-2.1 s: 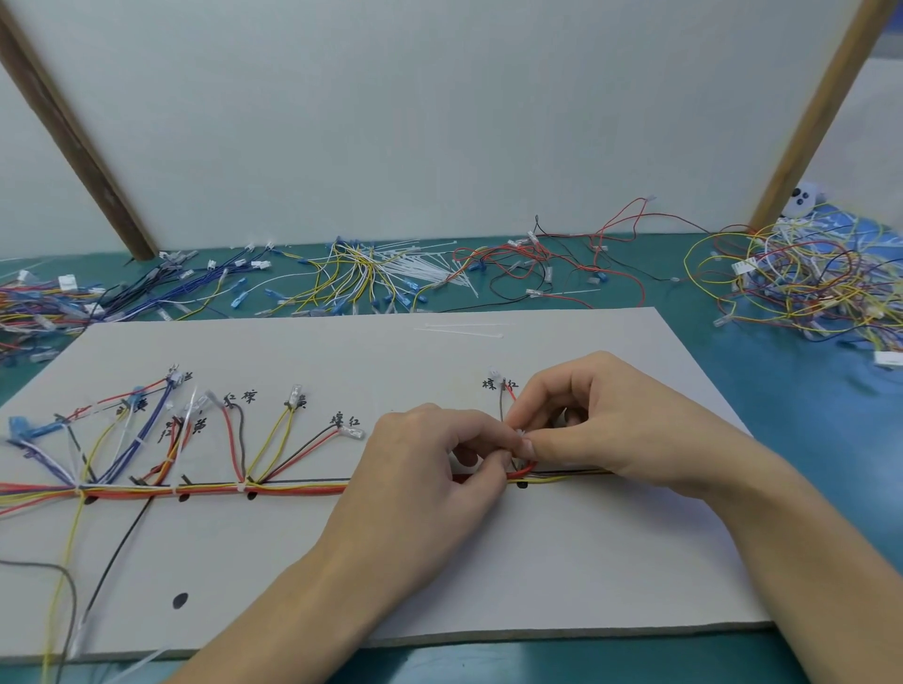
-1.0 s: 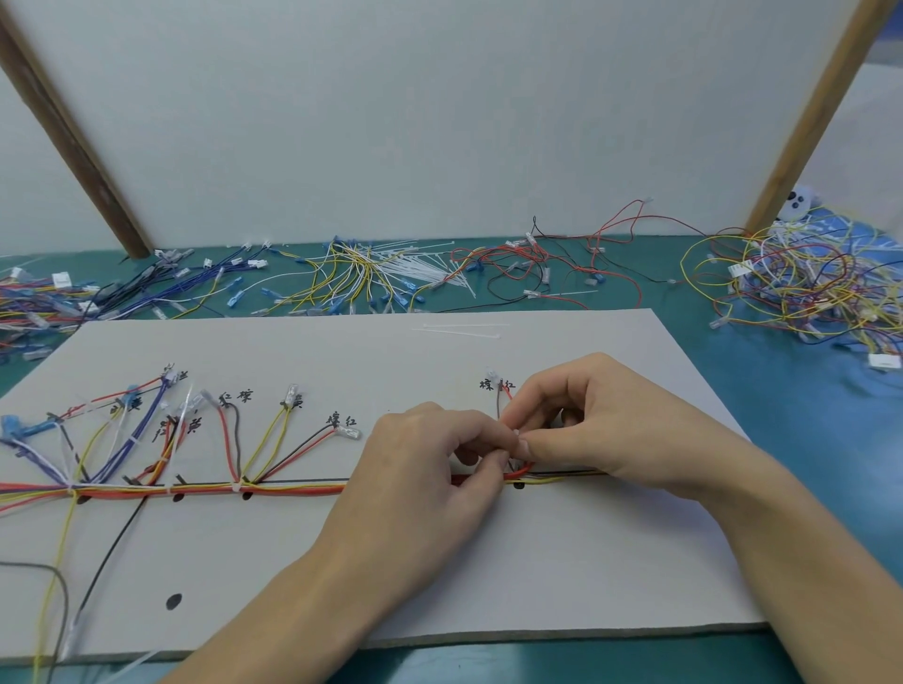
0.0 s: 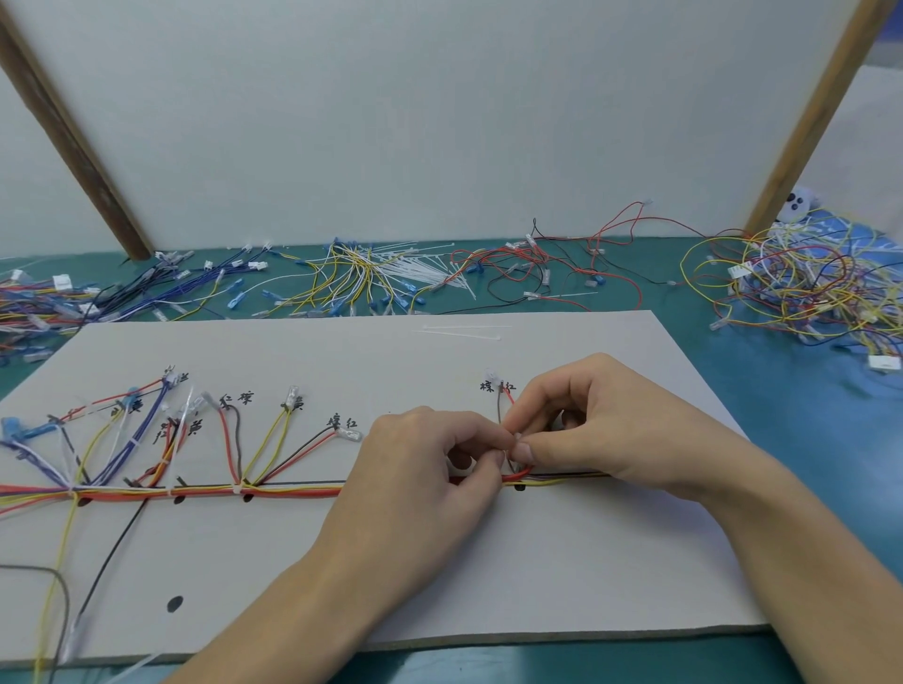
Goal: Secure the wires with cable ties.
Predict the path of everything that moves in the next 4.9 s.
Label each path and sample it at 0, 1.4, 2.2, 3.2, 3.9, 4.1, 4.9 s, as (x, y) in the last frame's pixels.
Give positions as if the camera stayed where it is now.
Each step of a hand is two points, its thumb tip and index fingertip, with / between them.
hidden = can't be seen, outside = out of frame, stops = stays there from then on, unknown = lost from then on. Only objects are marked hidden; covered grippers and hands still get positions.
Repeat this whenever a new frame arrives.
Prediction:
left hand: (497, 453)/(523, 425) (517, 469)/(533, 436) (503, 456)/(532, 428) (498, 457)/(523, 442) (496, 451)/(524, 428) (493, 450)/(519, 441) (502, 451)/(524, 435)
right hand: (517, 452)/(506, 442) (514, 444)/(509, 440) (523, 446)/(507, 440) (525, 445)/(510, 440) (523, 446)/(510, 442) (525, 436)/(508, 439) (517, 439)/(512, 420)

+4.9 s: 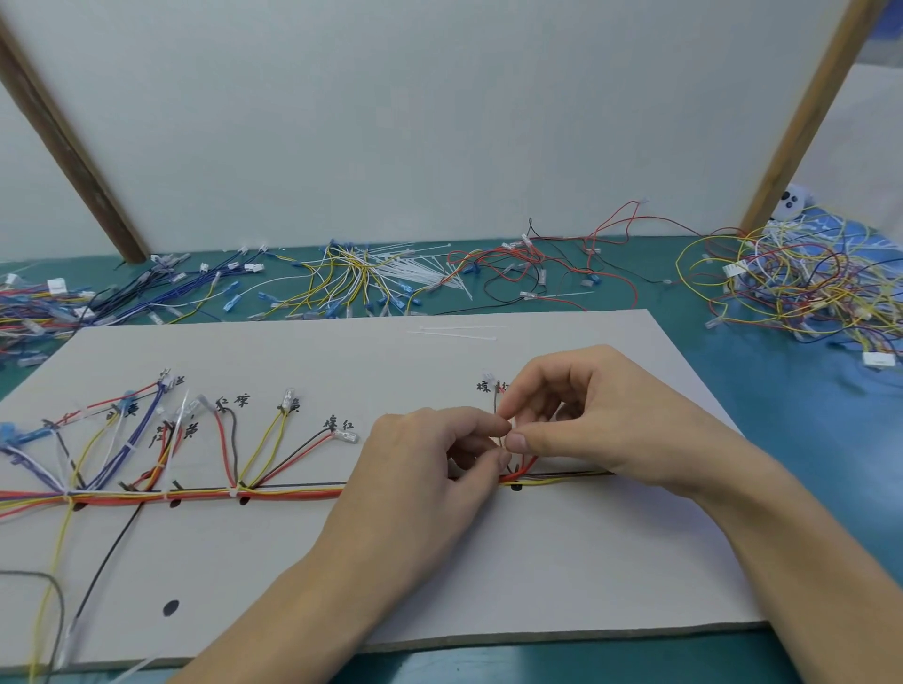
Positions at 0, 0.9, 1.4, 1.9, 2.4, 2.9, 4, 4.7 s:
white cable tie: (505, 443) (507, 444) (512, 433) (512, 436) (517, 427) (516, 432) stops
left hand: (497, 451)/(519, 435) (500, 449)/(513, 451) (507, 451)/(510, 462) (518, 443)/(518, 459) (513, 444)/(516, 464) (517, 442)/(512, 468) (516, 464)/(511, 481) (515, 471)/(512, 487)
right hand: (512, 439)/(508, 420) (511, 431)/(496, 417) (518, 414)/(505, 396) (513, 423)/(506, 416) (515, 402)/(516, 394) (513, 419)/(502, 394) (516, 401)/(530, 408) (526, 410)/(546, 408)

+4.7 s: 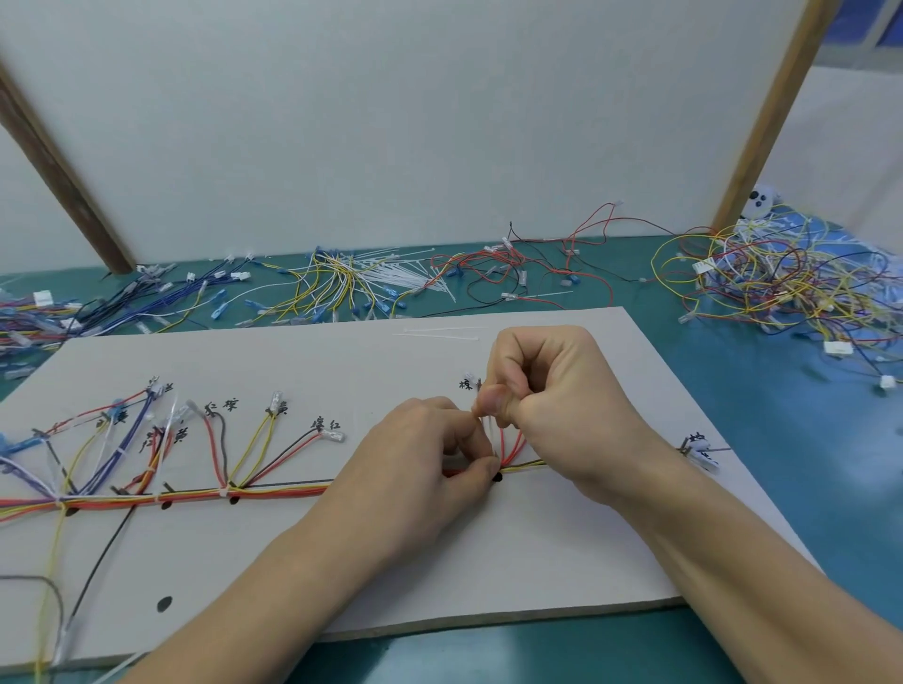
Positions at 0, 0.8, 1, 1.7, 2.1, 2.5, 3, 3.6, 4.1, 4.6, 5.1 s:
multicolored wire harness: (286, 489) (286, 489) (286, 489) (289, 490) (286, 492) (291, 486) (289, 490) (291, 487) (288, 490) (295, 488) (369, 475)
white cable tie: (494, 430) (497, 437) (495, 438) (501, 432) (497, 436) (493, 434) (497, 437) (497, 431) (492, 419) (492, 408) (496, 421)
left hand: (493, 463)/(490, 478) (496, 459)/(487, 474) (493, 457)/(489, 471) (499, 462)/(497, 465) (494, 451)/(502, 448) (497, 464)/(497, 453) (494, 459)/(500, 451) (494, 460)/(503, 453) (491, 448)/(496, 442) (487, 453)/(489, 455) (397, 395)/(422, 365)
right hand: (504, 405)/(518, 401) (509, 410)/(527, 387) (535, 367)/(527, 359) (681, 450)/(691, 454) (682, 363)/(660, 387) (565, 369)/(535, 368) (586, 327)/(561, 333) (546, 417)/(520, 413) (522, 377)/(515, 379) (466, 376)/(467, 386) (483, 316)/(473, 328)

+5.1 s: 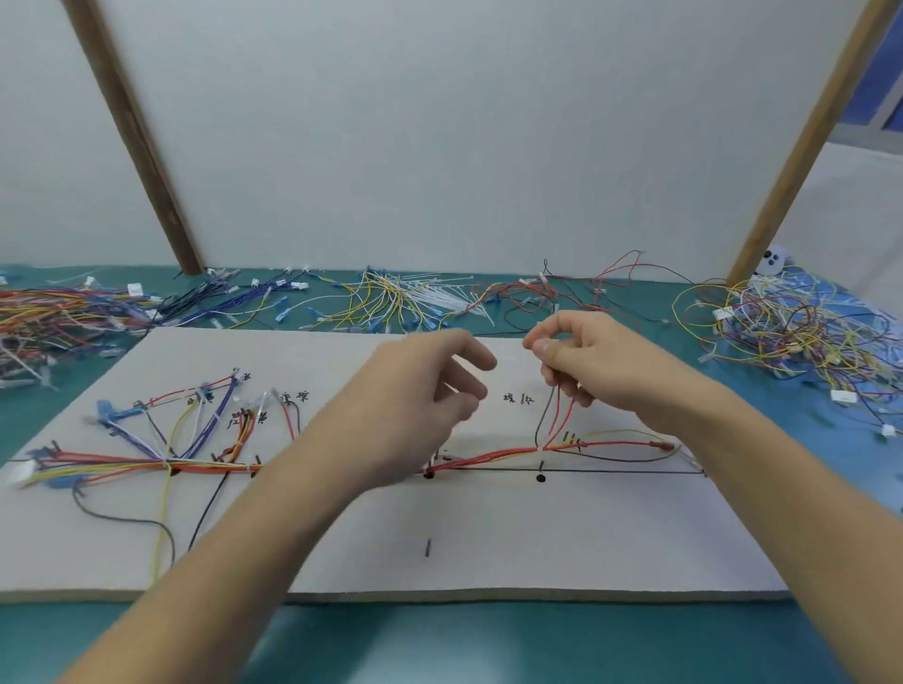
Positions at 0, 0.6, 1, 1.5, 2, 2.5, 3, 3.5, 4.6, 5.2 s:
multicolored wire harness: (423, 468) (361, 475) (361, 471) (367, 451) (359, 467) (371, 471) (371, 467) (371, 459) (357, 446) (358, 463)
white cable tie: (540, 430) (545, 479) (549, 518) (556, 501) (527, 449) (529, 464) (520, 446) hidden hidden hidden
left hand: (467, 395)/(492, 371) (410, 402)/(414, 389) (419, 466)/(416, 464) (411, 445)/(411, 445) (305, 479)/(301, 453) (326, 464)/(328, 459) (308, 452)/(327, 452) (310, 456)/(318, 448) (242, 444)/(226, 450) (206, 458)/(229, 440)
right hand: (535, 337)/(525, 347) (438, 488)/(456, 455) (458, 466)/(470, 474) (433, 418)/(427, 429) (405, 407)/(408, 419) (385, 432)/(384, 431) (381, 403)/(369, 426) (319, 397)/(332, 405) (290, 365)/(283, 372) (231, 397)/(232, 406)

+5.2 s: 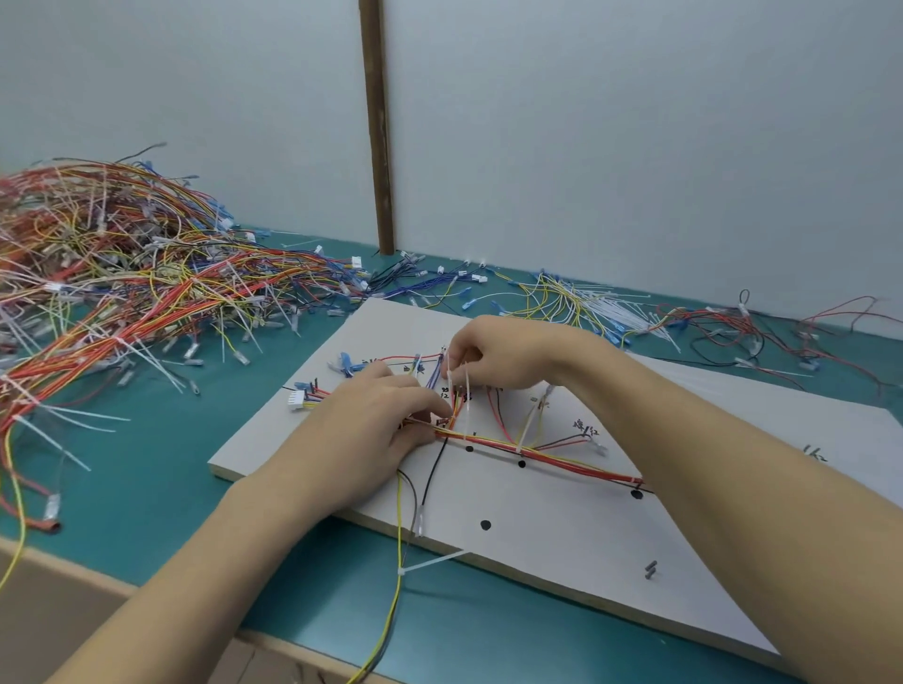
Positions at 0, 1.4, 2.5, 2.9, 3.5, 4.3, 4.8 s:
multicolored wire harness: (564, 463) (727, 510) (764, 525) (762, 524) (767, 529) (748, 524) (768, 526)
left hand: (437, 424)/(455, 412) (582, 452)/(590, 449) (615, 469)/(624, 462) (615, 469)/(624, 462) (613, 460)/(626, 461) (515, 402)/(497, 401) (510, 389)/(511, 386)
right hand: (449, 373)/(452, 381) (568, 398)/(578, 410) (555, 381)/(577, 382) (566, 379)/(581, 384) (550, 365)/(562, 387) (554, 382)/(567, 392) (559, 359)/(553, 359)

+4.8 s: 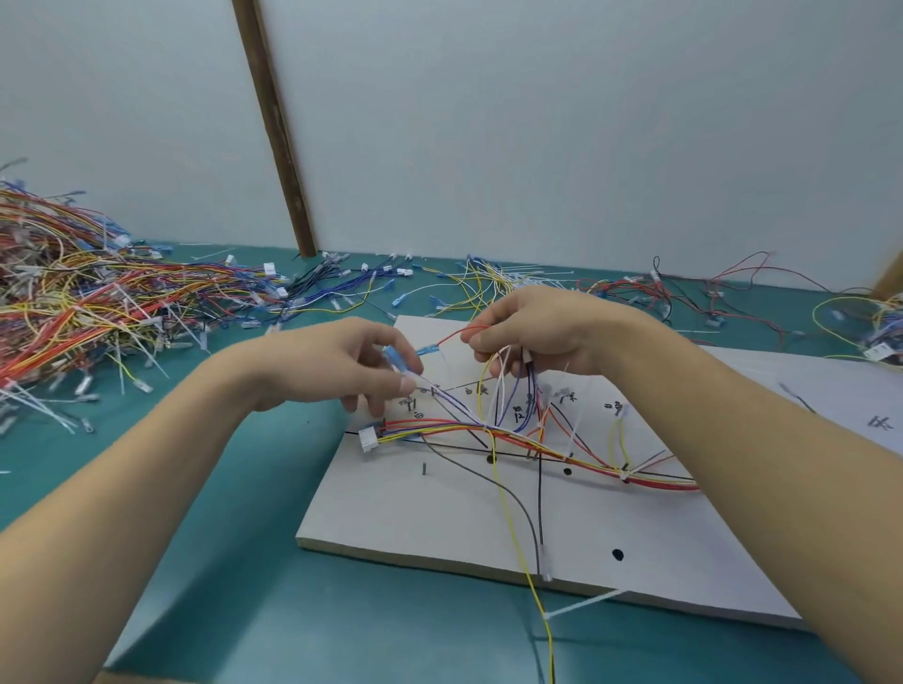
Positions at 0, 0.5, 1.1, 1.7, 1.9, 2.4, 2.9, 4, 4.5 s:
multicolored wire harness: (667, 482) (660, 450) (667, 454) (683, 436) (693, 424) (683, 381) (757, 133) (668, 119) (662, 159)
white cable tie: hidden hidden hidden hidden hidden hidden outside (715, 319) (683, 355)
left hand: (419, 384)/(421, 380) (407, 353)/(417, 324) (419, 379)/(375, 348) (465, 410)/(474, 424) (472, 366)/(488, 397) (513, 263)/(525, 275) (546, 48)/(557, 48) outside outside/(607, 1)
right hand: (472, 347)/(466, 348) (481, 300)/(478, 294) (717, 422)/(701, 410) (715, 444)/(711, 453) (750, 433)/(743, 437) (881, 457)/(855, 455) outside (697, 250)/(665, 240) (673, 283)/(632, 278)

